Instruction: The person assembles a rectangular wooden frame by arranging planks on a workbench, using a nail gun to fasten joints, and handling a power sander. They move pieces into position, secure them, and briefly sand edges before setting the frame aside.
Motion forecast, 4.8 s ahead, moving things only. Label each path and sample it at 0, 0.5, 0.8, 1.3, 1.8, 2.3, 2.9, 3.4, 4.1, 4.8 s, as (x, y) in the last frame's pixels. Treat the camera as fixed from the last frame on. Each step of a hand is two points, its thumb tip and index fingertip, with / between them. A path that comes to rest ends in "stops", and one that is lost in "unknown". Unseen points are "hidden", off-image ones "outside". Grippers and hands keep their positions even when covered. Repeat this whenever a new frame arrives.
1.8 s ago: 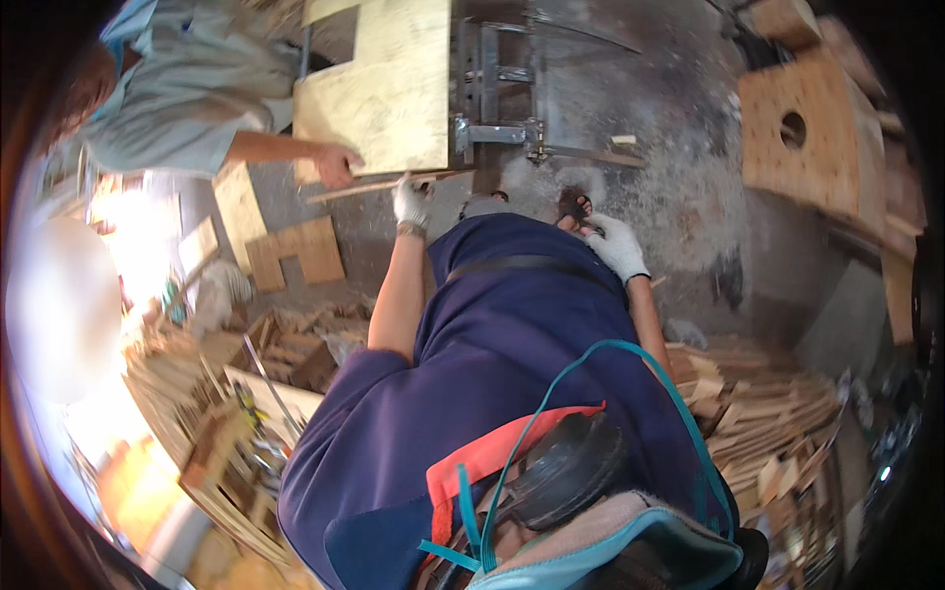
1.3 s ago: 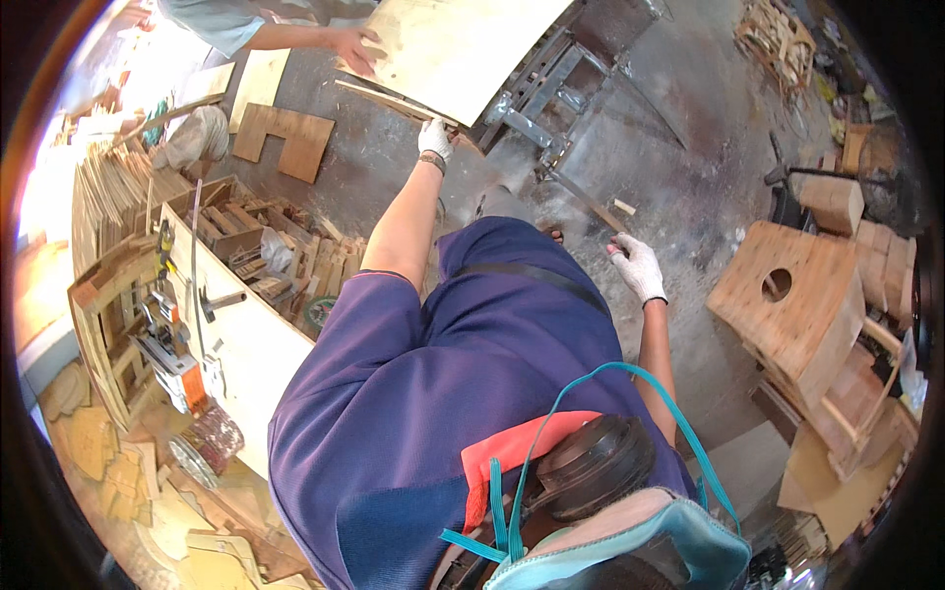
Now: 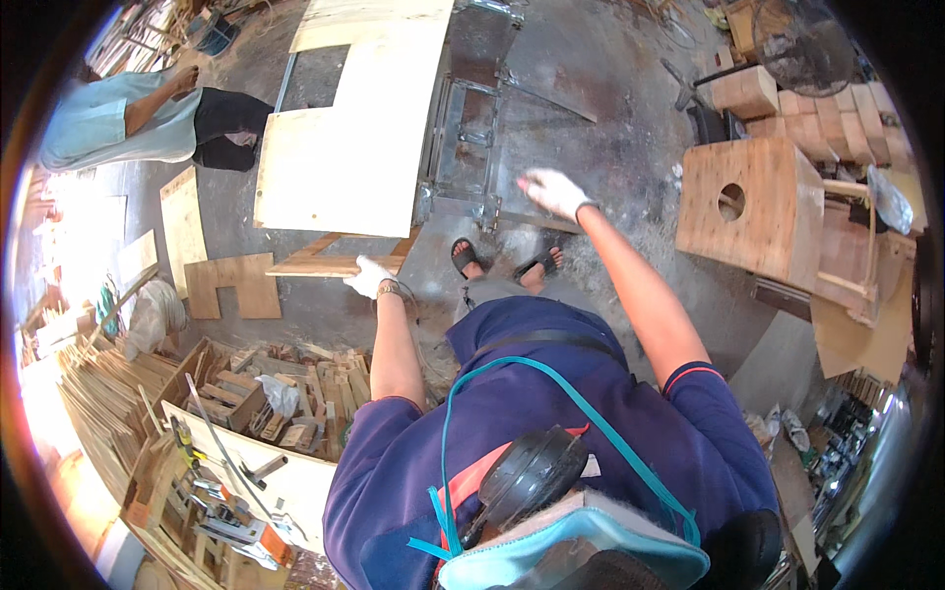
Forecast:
plywood panel with rectangular cutout: (349, 252) (370, 282) (423, 322) (486, 351) (533, 325) (598, 244) (648, 103) (594, 6) outside outside
left hand: (354, 261)/(346, 276) (360, 309)/(359, 312) (416, 354)/(418, 354) (486, 374)/(485, 376) (547, 338)/(547, 339) (635, 266)/(627, 277) (690, 131)/(682, 143) (647, 33)/(636, 40) outside outside
right hand: (514, 183)/(524, 187) (604, 258)/(604, 263) (641, 259)/(639, 261) (672, 243)/(669, 247) (661, 147)/(663, 154) (629, 73)/(626, 77) (638, 23)/(636, 27) outside outside outside

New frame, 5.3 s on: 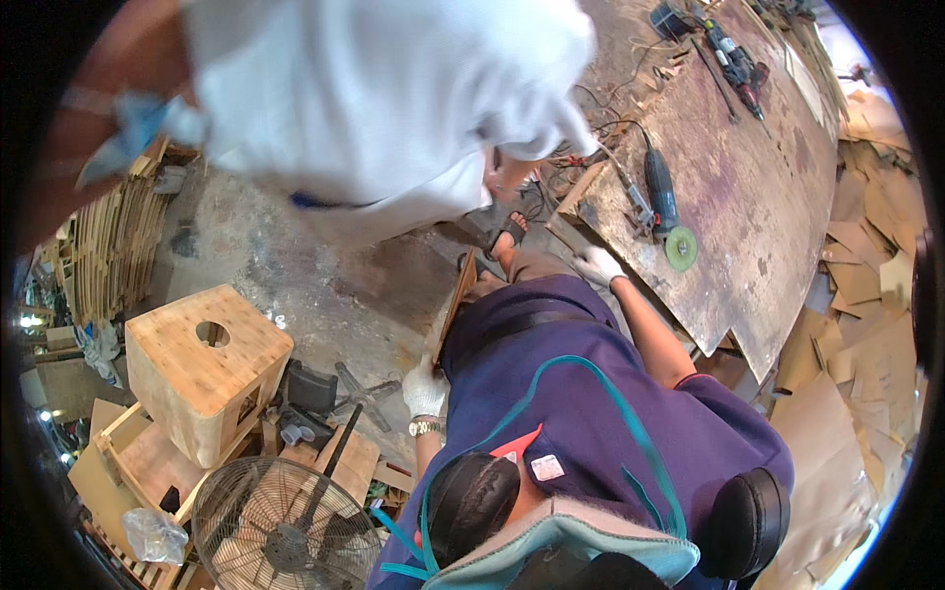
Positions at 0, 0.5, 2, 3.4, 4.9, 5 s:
plywood panel with rectangular cutout: (450, 310) (464, 275) (491, 44) (486, 43) stops
left hand: (436, 367)/(429, 361) (444, 333)/(440, 329) (467, 45)/(461, 40) (430, 59)/(455, 40) (451, 49)/(467, 38) (452, 48)/(467, 37)
right hand: (572, 261)/(578, 261) (594, 196)/(587, 206) (604, 223)/(590, 231) (610, 231)/(598, 236) (614, 226)/(608, 229) (614, 225)/(608, 229)

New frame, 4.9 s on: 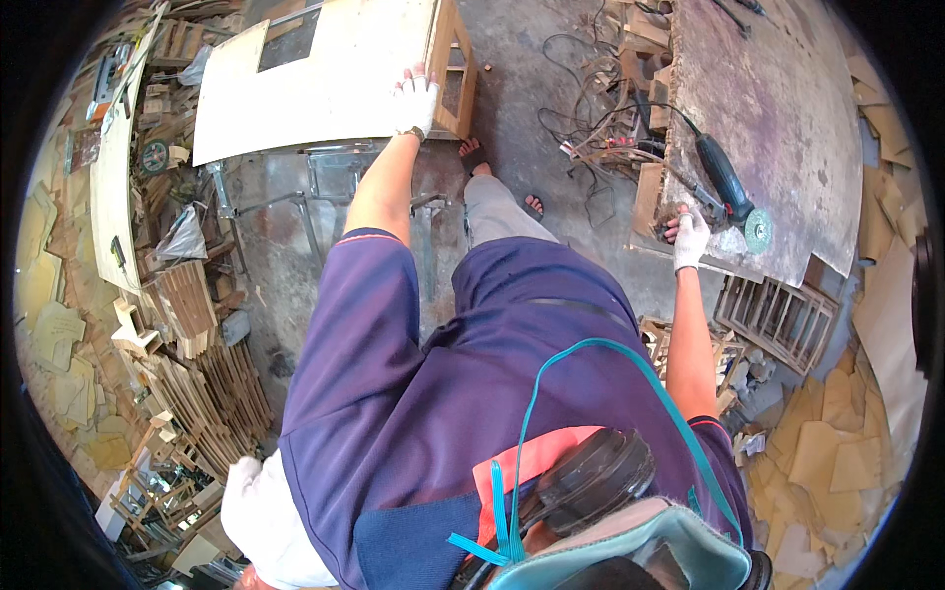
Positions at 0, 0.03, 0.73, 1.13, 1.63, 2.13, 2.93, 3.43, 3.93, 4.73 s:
plywood panel with rectangular cutout: (455, 77) (456, 75) (454, 66) (451, 64) (453, 66) (450, 65) (455, 65) (460, 59) (465, 52) (454, 65)
left hand: (425, 94)/(431, 72) (425, 93)/(431, 71) (424, 81)/(422, 70) (419, 83)/(416, 66) (414, 97)/(420, 76) (414, 93)/(419, 75) (429, 101)/(434, 78) (437, 98)/(442, 80) (445, 88)/(449, 76) (422, 104)/(429, 80)
right hand: (683, 205)/(677, 208) (683, 204)/(677, 207) (681, 201)/(674, 205) (679, 201)/(672, 206) (677, 203)/(671, 204) (677, 202)/(672, 205) (675, 196)/(673, 194) (562, 177)/(583, 151) (553, 202)/(566, 173) (546, 187)/(565, 163)

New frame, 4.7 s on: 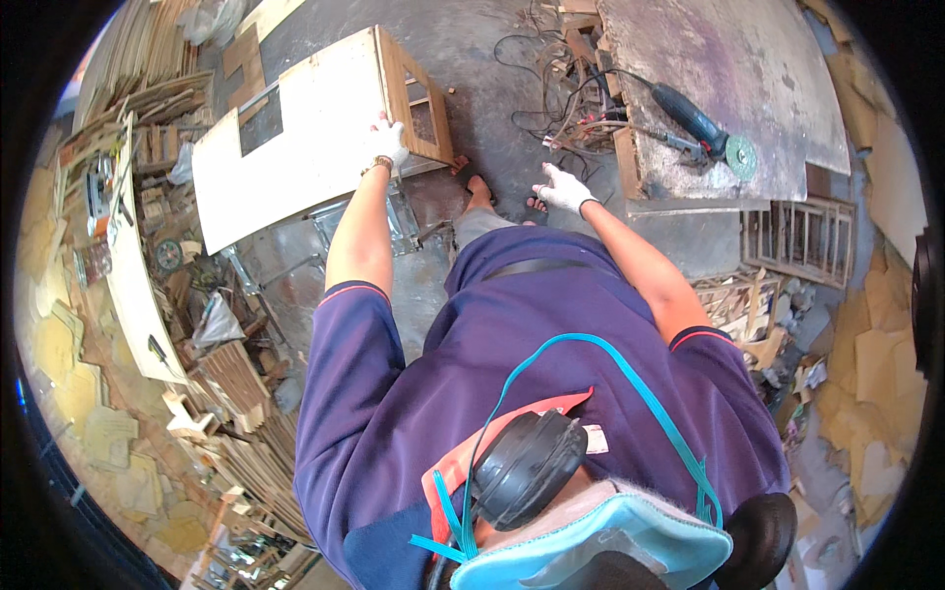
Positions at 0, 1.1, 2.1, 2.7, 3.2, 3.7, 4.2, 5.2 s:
plywood panel with rectangular cutout: (416, 103) (414, 93) outside outside outside outside stops
left hand: (399, 148)/(398, 124) (425, 164)/(402, 134) (430, 29)/(455, 39) outside outside unknown
right hand: (535, 189)/(546, 161) (413, 99)/(415, 109) outside unknown

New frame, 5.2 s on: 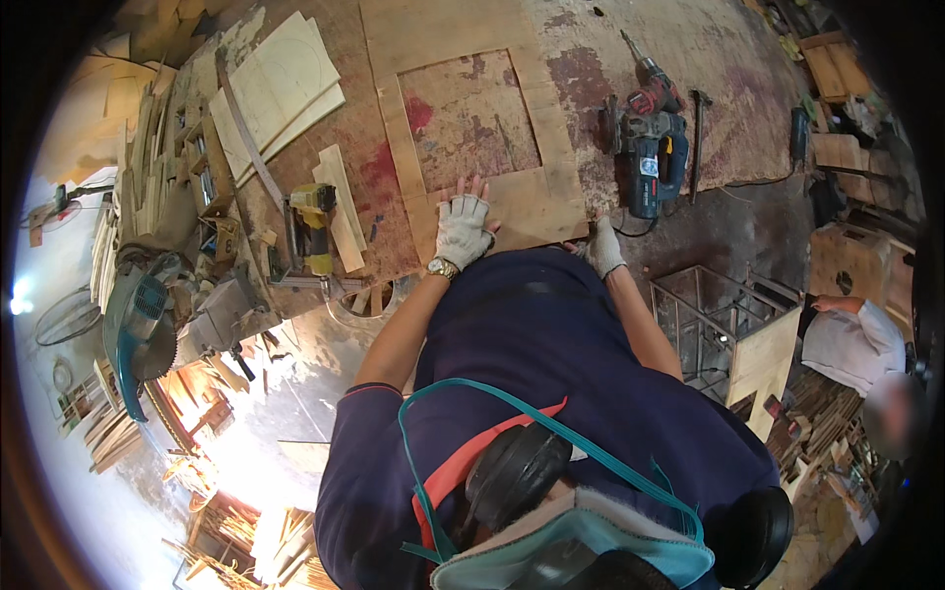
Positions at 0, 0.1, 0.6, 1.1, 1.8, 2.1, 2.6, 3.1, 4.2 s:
short pale wooden strip: (338, 211) (338, 211) (338, 211) (337, 210) (491, 191) (483, 193) (482, 192) (482, 191) (489, 190)
left hand: (496, 226)/(487, 186) (499, 225)/(491, 184) (494, 218)/(485, 179) (361, 237)/(337, 233) (464, 220)/(463, 196) (452, 220)/(439, 194) (445, 214)/(437, 190) (489, 210)/(477, 174) (509, 205)/(487, 182)
right hand: (599, 208)/(579, 211) (602, 211)/(581, 214) (592, 214)/(580, 216) (623, 203)/(627, 201) (569, 185)/(574, 177) (545, 195)/(550, 165) (550, 191)/(546, 163) (552, 190)/(548, 159) (559, 194)/(558, 172)

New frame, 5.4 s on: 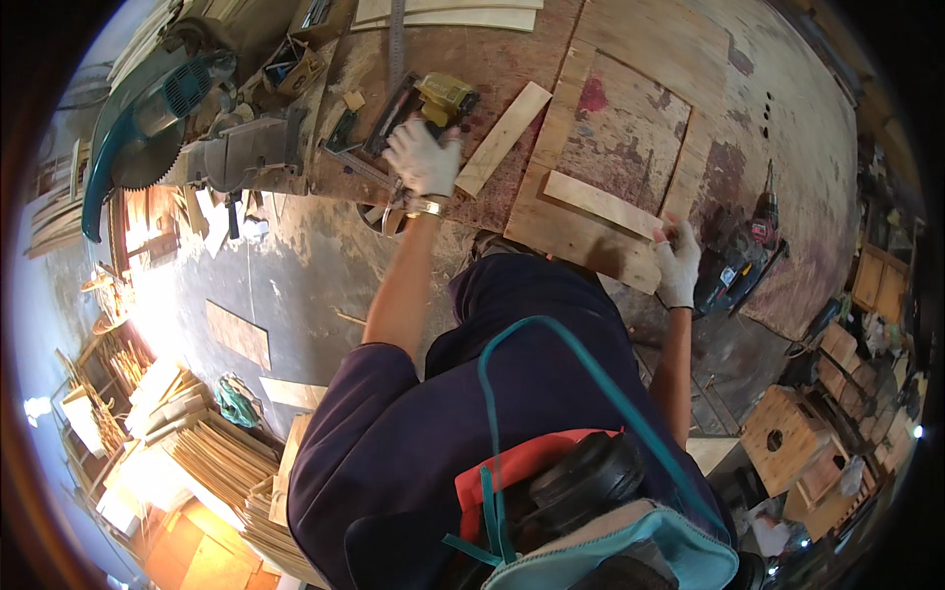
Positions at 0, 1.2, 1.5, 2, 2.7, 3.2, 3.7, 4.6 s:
yellow pneumatic nail gun: (428, 118) (734, 308) (689, 280) (686, 275) (717, 270) (695, 275) (772, 273) (790, 265)
left hand: (455, 128)/(416, 125) (605, 227)/(599, 194) (603, 229)/(600, 195) (601, 230)/(603, 197) (602, 226)/(603, 194) (601, 224)/(599, 190) (605, 222)/(604, 190) (589, 217)/(597, 208)
right hand: (656, 231)/(668, 215) (711, 308)/(729, 300) (673, 286)/(679, 277) (667, 278)/(682, 270) (700, 269)/(707, 270) (680, 274)/(696, 263) (763, 269)/(776, 262) (775, 265)/(782, 262)

